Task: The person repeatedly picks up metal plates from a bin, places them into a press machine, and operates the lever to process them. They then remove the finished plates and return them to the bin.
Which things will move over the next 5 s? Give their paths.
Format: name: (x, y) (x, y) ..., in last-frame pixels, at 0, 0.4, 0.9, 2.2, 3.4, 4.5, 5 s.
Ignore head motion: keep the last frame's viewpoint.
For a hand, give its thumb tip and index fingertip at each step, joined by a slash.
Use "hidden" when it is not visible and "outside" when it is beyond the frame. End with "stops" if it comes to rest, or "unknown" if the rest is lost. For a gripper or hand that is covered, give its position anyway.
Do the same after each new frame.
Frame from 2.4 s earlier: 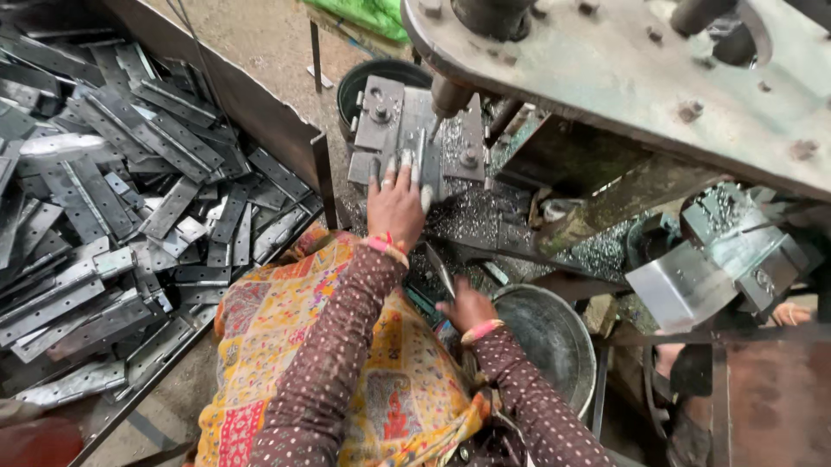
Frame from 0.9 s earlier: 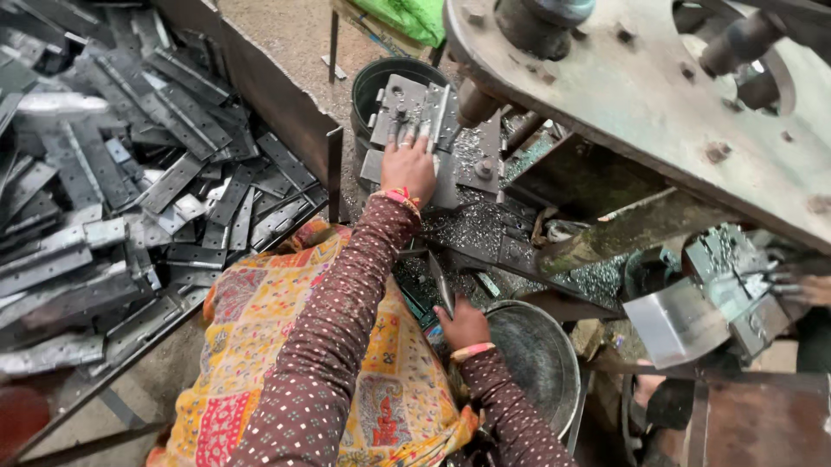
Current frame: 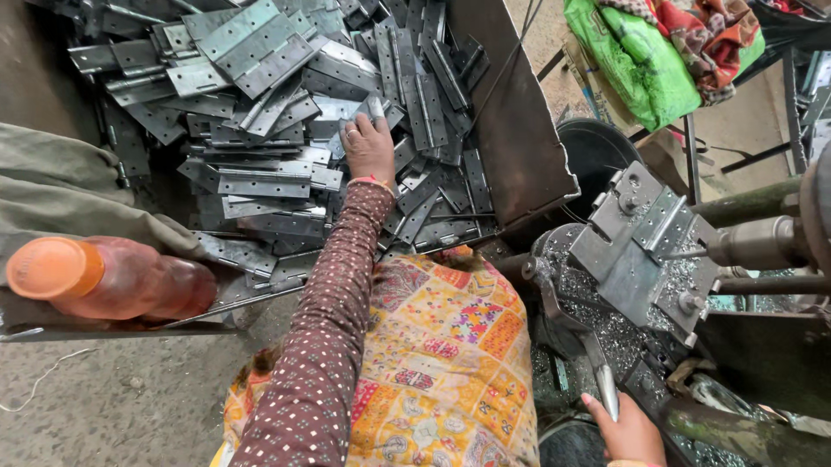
steel press lever handle: (602, 376) (592, 378) (578, 369) (571, 374) (582, 364) (598, 374) (621, 399)
perforated steel hinge plate: (663, 227) (663, 227) (663, 227) (686, 236) hidden hidden hidden
perforated steel hinge plate: (367, 117) (530, 138) (609, 281) (628, 281) (645, 243) (629, 251) (666, 326)
left hand: (372, 133)/(370, 109) (500, 169)/(525, 142) (610, 331)/(583, 297) (609, 328)/(592, 299) (618, 282)/(610, 272) (598, 298)/(584, 295) (639, 337)/(637, 326)
right hand: (585, 396)/(600, 402) (571, 387)/(593, 400) (553, 384)/(581, 392) (548, 389)/(569, 400) (558, 386)/(583, 398) (606, 372)/(626, 376) (672, 403)/(709, 409)

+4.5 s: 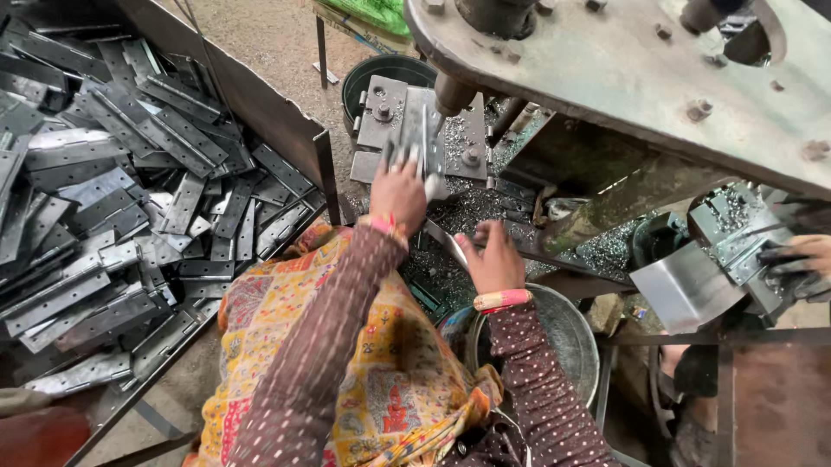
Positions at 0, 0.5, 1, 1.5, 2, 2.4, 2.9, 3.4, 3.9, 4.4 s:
steel press lever handle: (451, 246) (465, 253) (465, 253) (450, 277) (461, 257) (460, 258) (461, 262) (456, 260) (471, 254) (466, 256)
perforated steel hinge plate: (422, 137) (456, 176) (399, 163) (423, 144) (427, 132) (429, 123) (432, 121) (421, 102) (431, 107) (431, 107)
left hand: (422, 189)/(417, 194) (437, 198)/(434, 191) (419, 187)/(387, 166) (420, 185)/(416, 178) (425, 174)/(418, 168) (427, 171)/(425, 166) (425, 171)/(423, 168) (417, 164)/(413, 162) (202, 193)/(184, 177) (187, 223)/(184, 212)
right hand: (458, 241)/(482, 234) (491, 230)/(526, 216) (489, 233)/(519, 220) (441, 303)/(464, 280) (456, 283)/(476, 271) (459, 286)/(481, 274) (457, 287)/(480, 277) (455, 289)/(479, 287) (467, 270)/(490, 267) (459, 271)/(483, 267)

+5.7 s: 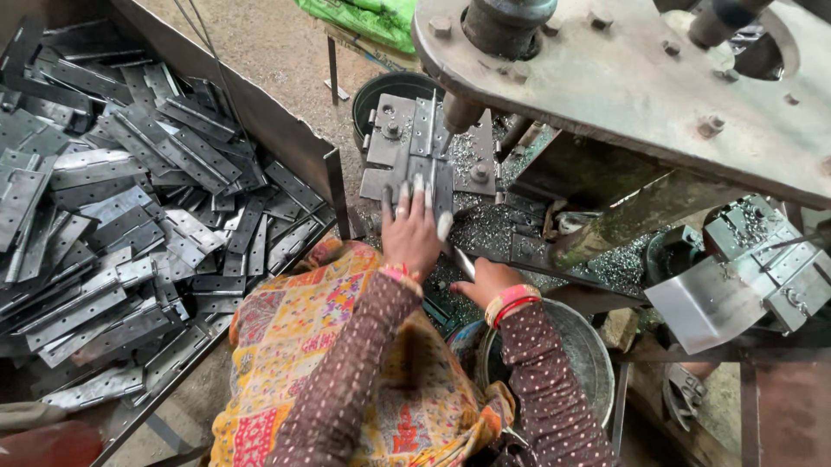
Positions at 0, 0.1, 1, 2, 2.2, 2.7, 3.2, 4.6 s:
steel press lever handle: (462, 261) (462, 261) (457, 286) (453, 290) (463, 268) (472, 263) (472, 263) (456, 288)
perforated steel hinge plate: (430, 187) (428, 174) (430, 151) (431, 127) (430, 125) (459, 209) (434, 134) (429, 153)
left hand: (435, 217)/(422, 195) (432, 198)/(422, 185) (425, 188)/(420, 182) (424, 162)/(424, 157) (422, 164)/(422, 162) (455, 234)/(450, 221) (431, 168)/(426, 153) (430, 187)/(423, 178)
right hand: (454, 288)/(482, 275) (454, 286)/(482, 277) (452, 317)/(475, 318) (448, 308)/(470, 305) (458, 280)/(482, 281) (499, 244)/(539, 225) (494, 247)/(533, 228) (454, 307)/(474, 302)

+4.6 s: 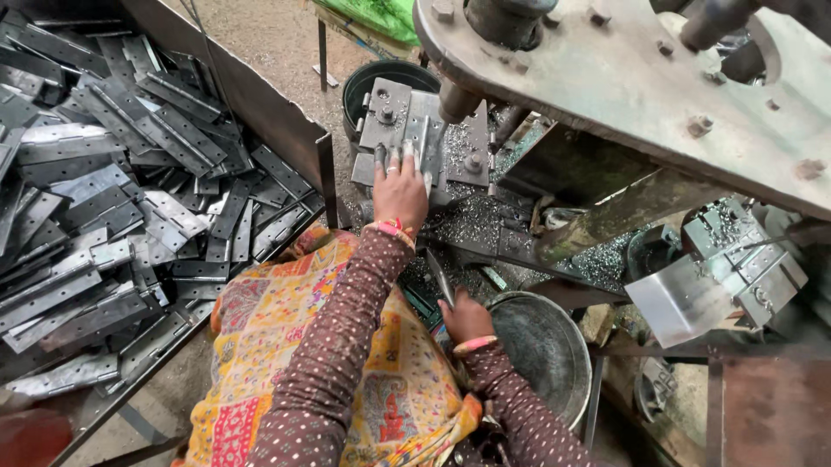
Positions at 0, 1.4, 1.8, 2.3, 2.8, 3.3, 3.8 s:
steel press lever handle: (441, 280) (453, 261) (452, 262) (460, 264) (452, 266) (444, 281) (450, 273)
perforated steel hinge plate: (421, 144) (419, 115) (419, 115) (419, 115) (419, 115) (429, 107) (430, 95)
perforated steel hinge plate: hidden hidden (168, 202) (161, 197) (415, 175) (425, 165) (426, 144)
left hand: (421, 178)/(414, 169) (357, 177)/(352, 167) (192, 214)/(185, 209) (154, 206)/(126, 200) (417, 197)/(392, 169) (422, 210)/(417, 193) (423, 183)/(421, 173)
right hand: (439, 299)/(458, 295) (451, 278)/(473, 272) (447, 278)/(471, 273) (455, 282)/(478, 274) (443, 289)/(471, 282) (439, 304)/(459, 300) (445, 301)/(469, 293)

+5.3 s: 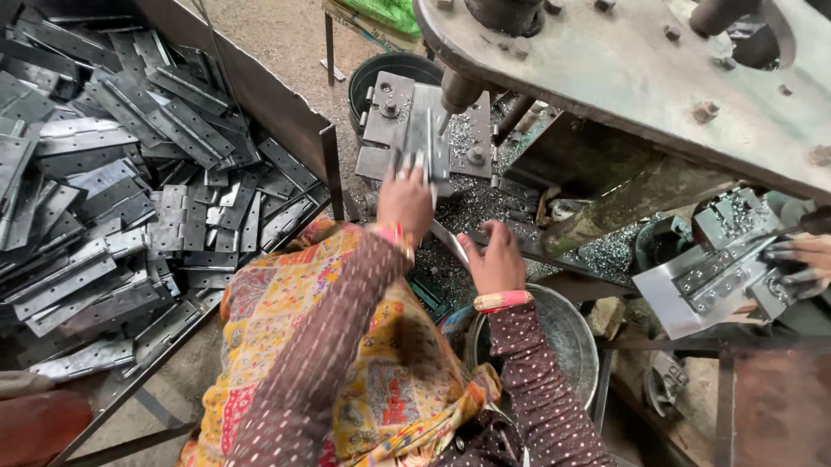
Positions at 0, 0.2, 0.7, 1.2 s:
steel press lever handle: (451, 243) (467, 253) (467, 253) (460, 252)
perforated steel hinge plate: (426, 143) (445, 192) (400, 154) (424, 156)
left hand: (424, 197)/(420, 196) (433, 226)/(434, 206) (433, 168)/(432, 156) (426, 190)/(418, 180)
right hand: (459, 238)/(486, 229) (475, 235)/(506, 222) (484, 235)/(515, 218) (461, 246)/(495, 228)

